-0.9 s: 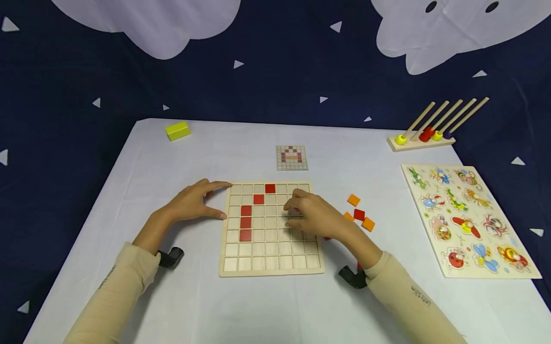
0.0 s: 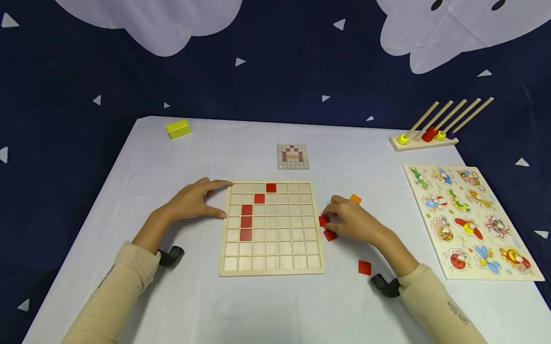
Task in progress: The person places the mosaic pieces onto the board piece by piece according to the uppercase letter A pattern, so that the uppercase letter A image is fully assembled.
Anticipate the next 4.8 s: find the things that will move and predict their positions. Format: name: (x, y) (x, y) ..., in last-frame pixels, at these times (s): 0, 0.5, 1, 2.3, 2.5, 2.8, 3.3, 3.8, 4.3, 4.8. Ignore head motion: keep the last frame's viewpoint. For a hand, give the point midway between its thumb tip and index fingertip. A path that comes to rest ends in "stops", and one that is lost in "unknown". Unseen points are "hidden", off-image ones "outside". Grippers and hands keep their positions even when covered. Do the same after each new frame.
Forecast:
red square mosaic tile: (324, 221) (326, 219) (307, 206) (282, 198) stops
right hand: (325, 224) (327, 222) (307, 209) (283, 201) (283, 202) (293, 202) (328, 220) (338, 234) (330, 240) (333, 237)

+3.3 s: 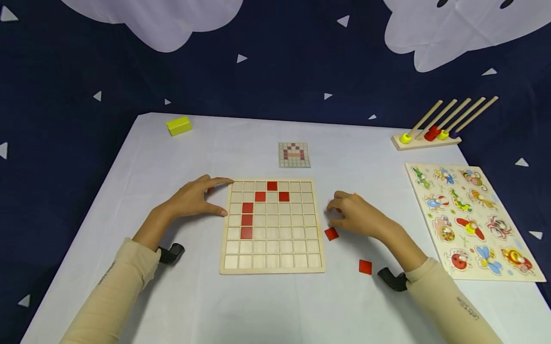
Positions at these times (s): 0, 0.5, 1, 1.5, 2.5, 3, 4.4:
red square mosaic tile: (331, 233) (331, 233) (328, 236) (330, 232) (298, 207) stops
right hand: (329, 219) (339, 233) (331, 239) (334, 236) (301, 210) (299, 210) (345, 233)

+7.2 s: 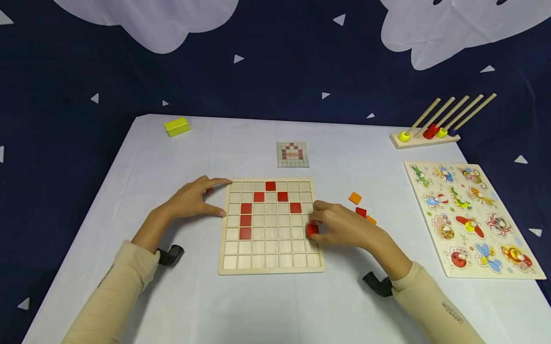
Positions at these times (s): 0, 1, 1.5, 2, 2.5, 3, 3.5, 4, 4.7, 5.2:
red square mosaic tile: (312, 230) (295, 219) stops
red square mosaic tile: (361, 212) (361, 212) (361, 212) (361, 212) (360, 213) (360, 212) (359, 210) (343, 213) (305, 227) (297, 231)
right hand: (313, 234) (297, 224) (301, 221) (339, 217) (360, 215) (359, 215) (358, 213) (343, 215) (304, 231) (296, 234)

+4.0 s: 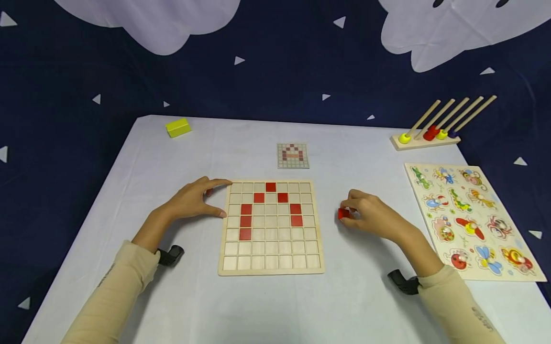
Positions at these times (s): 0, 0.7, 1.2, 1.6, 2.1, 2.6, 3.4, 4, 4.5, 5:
red square mosaic tile: (343, 214) (305, 228) (297, 232) stops
orange square mosaic tile: (355, 200) (355, 200) (355, 200) (355, 200) (355, 200) (355, 200) (355, 200) (355, 199) (352, 201) (325, 207)
right hand: (343, 217) (304, 232) (296, 235) (296, 235) (298, 237) (298, 237) (346, 207) (357, 202) (355, 203) (328, 210)

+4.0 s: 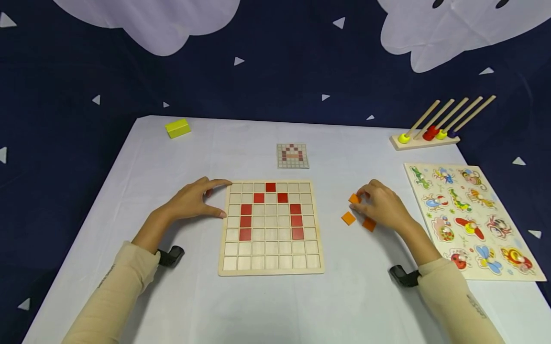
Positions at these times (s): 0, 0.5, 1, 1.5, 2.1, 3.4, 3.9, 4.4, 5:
orange square mosaic tile: (355, 199) (351, 201) (325, 207) (293, 215) (266, 218) (259, 221) stops
right hand: (357, 202) (355, 203) (328, 210) (294, 218) (268, 221) (266, 222) (308, 219) (335, 217) (352, 222)

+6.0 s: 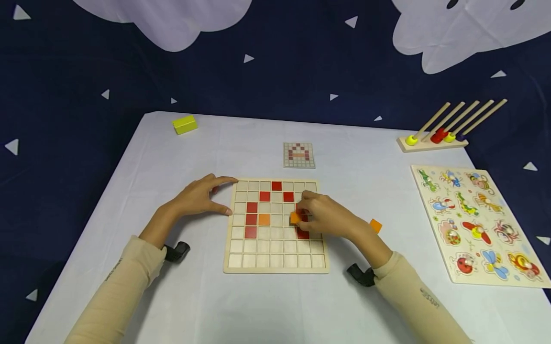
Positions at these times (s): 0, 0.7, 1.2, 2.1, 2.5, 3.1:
orange square mosaic tile: (294, 219) (277, 220) stops
orange square mosaic tile: (375, 226) (375, 226) (375, 226) (376, 226) (373, 226) (323, 220)
right hand: (299, 221) (279, 224) (302, 217) (375, 228) (376, 230) (329, 223)

